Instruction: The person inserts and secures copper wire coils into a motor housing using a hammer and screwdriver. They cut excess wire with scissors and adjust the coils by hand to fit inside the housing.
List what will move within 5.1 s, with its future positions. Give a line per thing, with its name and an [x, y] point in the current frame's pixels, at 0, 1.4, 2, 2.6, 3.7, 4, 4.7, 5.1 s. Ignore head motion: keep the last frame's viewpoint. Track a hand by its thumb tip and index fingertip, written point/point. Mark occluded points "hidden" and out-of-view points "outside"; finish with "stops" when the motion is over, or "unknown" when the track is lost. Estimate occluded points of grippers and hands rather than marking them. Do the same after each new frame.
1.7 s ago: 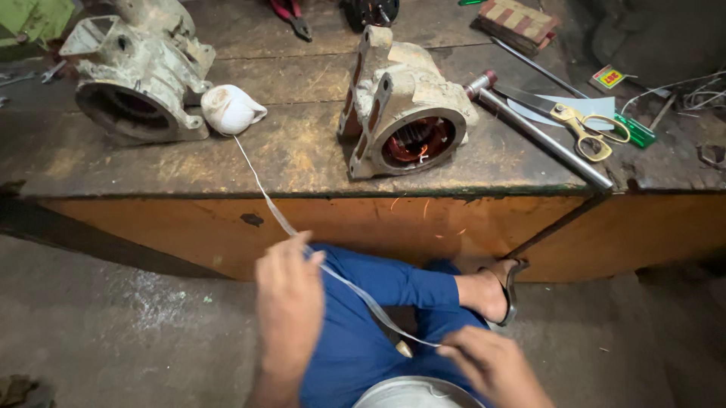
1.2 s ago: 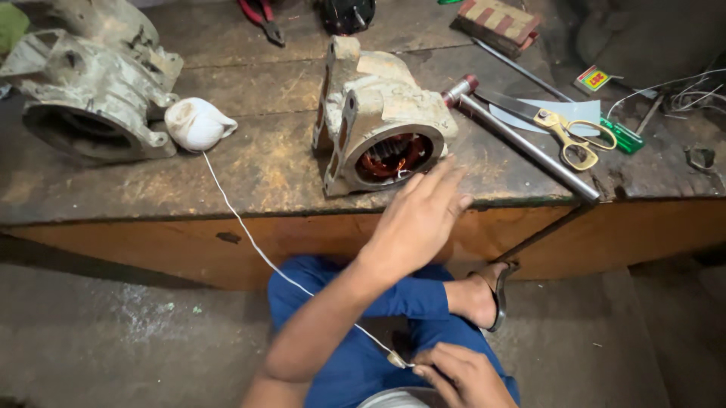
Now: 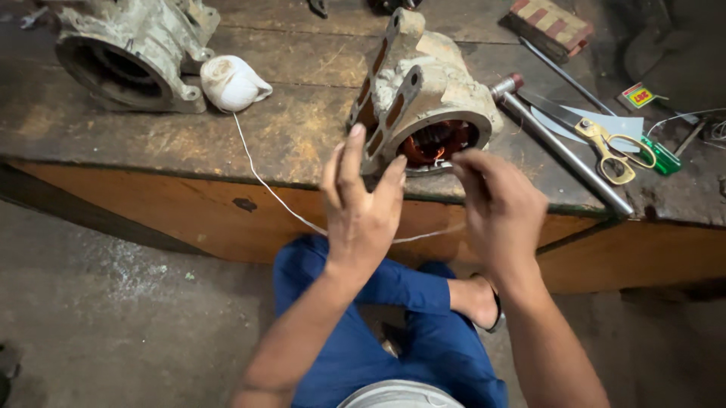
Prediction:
white binding string: [318, 229] [308, 249] [327, 229] [327, 232] [338, 216] [345, 217] [312, 249] [303, 225]
left hand: [399, 174]/[399, 158] [402, 229]/[400, 230] [410, 183]/[408, 164] [406, 177]/[406, 160] [449, 168]/[444, 168] [464, 176]/[459, 166] [406, 208]/[393, 190] [415, 196]/[411, 180]
right hand: [461, 168]/[463, 157] [427, 236]/[427, 218] [446, 154]/[448, 142] [440, 167]/[424, 149] [392, 261]/[392, 247] [396, 251]/[396, 246] [423, 199]/[429, 182] [443, 194]/[428, 179]

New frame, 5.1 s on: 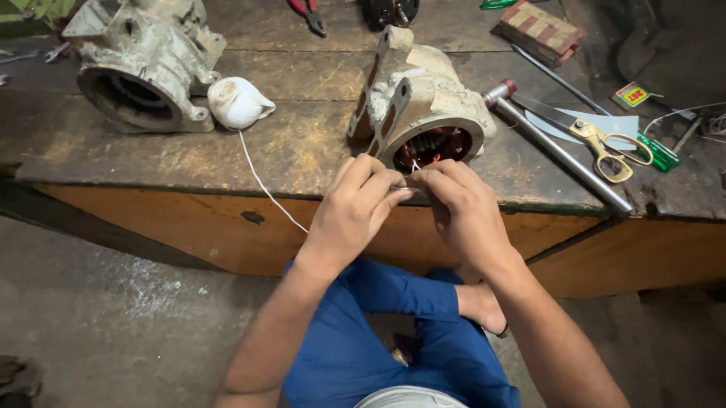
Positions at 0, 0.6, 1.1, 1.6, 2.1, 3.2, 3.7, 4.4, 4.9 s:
brass-handled scissors: [586, 131] [586, 131] [586, 131] [586, 131] [586, 133] [412, 271] [451, 284] [422, 259] [415, 201]
white binding string: [297, 224] [298, 212] [301, 228] [301, 230] [290, 230] [316, 227] [310, 223] [309, 241] [315, 228]
left hand: [402, 193]/[397, 178] [406, 184]/[405, 190] [386, 185]/[377, 184] [390, 182]/[402, 160] [385, 196]/[381, 186] [432, 215]/[432, 200] [406, 208]/[415, 190] [430, 214]/[425, 205] [436, 226]/[436, 209]
right hand: [430, 192]/[414, 178] [435, 191]/[425, 172] [434, 193]/[432, 180] [427, 205]/[421, 190] [600, 165]/[621, 159] [397, 276]/[415, 271] [423, 299]/[443, 305] [404, 274]/[424, 268] [401, 243]/[413, 225]

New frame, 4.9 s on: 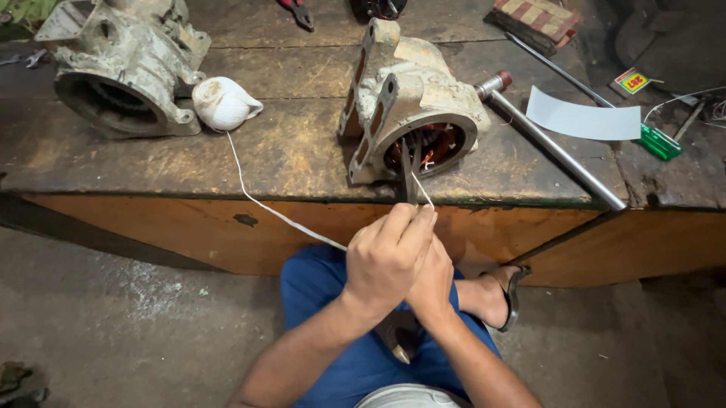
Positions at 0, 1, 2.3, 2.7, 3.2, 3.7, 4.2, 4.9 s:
motor housing with copper coils: [411, 109] [411, 109] [411, 109] [411, 109] [411, 109] [398, 99] [392, 102] [385, 109]
brass-handled scissors: [411, 198] [606, 148] [591, 128] stops
white binding string: [306, 231] [268, 219] [257, 264] [275, 229] [375, 225] [380, 163] [382, 166] [325, 252]
left hand: [430, 224]/[430, 208] [353, 262]/[346, 262] [380, 319]/[375, 310] [408, 297]/[399, 293] [398, 161]/[351, 117] [358, 133]/[337, 86] [370, 153]/[325, 95] [407, 319]/[399, 294]
right hand: [397, 241]/[409, 222] [587, 185]/[623, 186] [473, 335]/[463, 305] [420, 298]/[409, 280] [530, 188]/[561, 164] [570, 120]/[578, 116] [520, 159]/[523, 153] [505, 367]/[505, 363]

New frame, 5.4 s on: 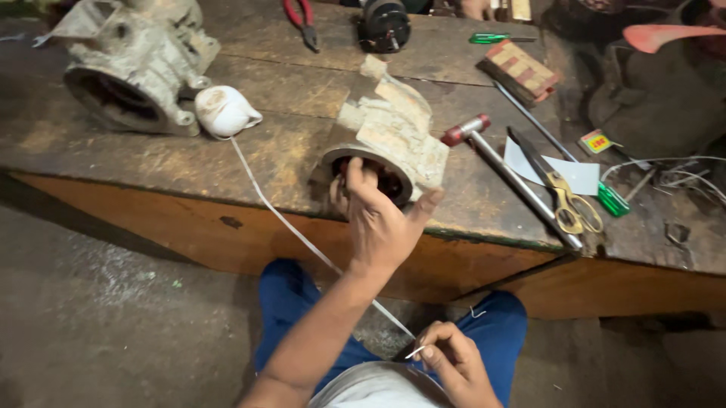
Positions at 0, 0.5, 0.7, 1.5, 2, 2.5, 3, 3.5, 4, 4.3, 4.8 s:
motor housing with copper coils: [383, 136] [364, 142] [361, 138] [392, 130] [374, 119] stops
white binding string: [318, 252] [335, 258] [331, 248] [339, 245] [350, 220] [310, 204] stops
left hand: [439, 196]/[355, 157] [325, 159]/[316, 118] [327, 132]/[324, 123] [376, 75]/[385, 67] [342, 186]/[337, 180] [404, 167]/[389, 168] [393, 162]/[380, 164] [401, 169]/[390, 161] [395, 162]/[384, 158] [395, 162]/[384, 161] [399, 168]/[388, 164]
right hand: [427, 350]/[427, 349] [448, 344]/[447, 343] [434, 334]/[434, 333] [432, 337]/[435, 333] [467, 253]/[471, 247] [433, 173]/[443, 151] [433, 166]/[436, 146] [432, 169]/[433, 145] stops

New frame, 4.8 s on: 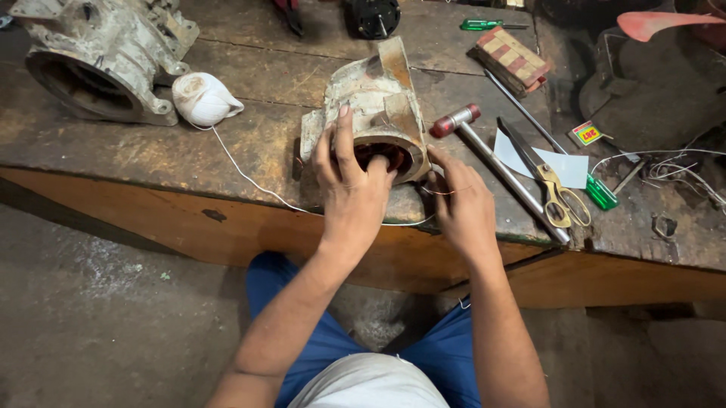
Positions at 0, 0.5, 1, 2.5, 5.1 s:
white binding string: [304, 211] [300, 208] [291, 201] [297, 208] [419, 263]
left hand: [393, 172]/[381, 168] [389, 165]/[374, 161] [389, 183]/[363, 155] [373, 184]/[364, 169] [395, 271]/[394, 264]
right hand: [431, 177]/[431, 149] [433, 177]/[433, 152] [432, 178]/[435, 152] [463, 146]/[466, 135] [450, 314]/[446, 288]

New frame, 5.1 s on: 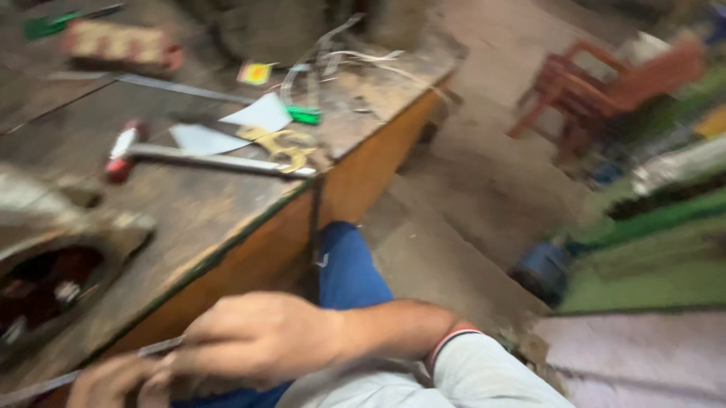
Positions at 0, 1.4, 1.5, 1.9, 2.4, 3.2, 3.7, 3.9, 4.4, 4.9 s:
white binding string: [159, 347] outside outside outside outside outside outside outside outside outside
left hand: [163, 366]/[153, 363] [59, 346]/[17, 326] [48, 345]/[9, 332] [40, 330]/[19, 337] [30, 363]/[40, 348] [69, 318]/[93, 311] [41, 330]/[28, 317] [50, 329]/[21, 316] [54, 324]/[31, 320] [36, 316]/[16, 316]
right hand: [217, 364]/[176, 359] [59, 296]/[47, 274] [54, 312]/[40, 276] [39, 316]/[54, 290] [126, 402]/[94, 400] [123, 314]/[109, 316] [53, 326]/[9, 337] outside [17, 283]/[11, 279] [7, 299]/outside

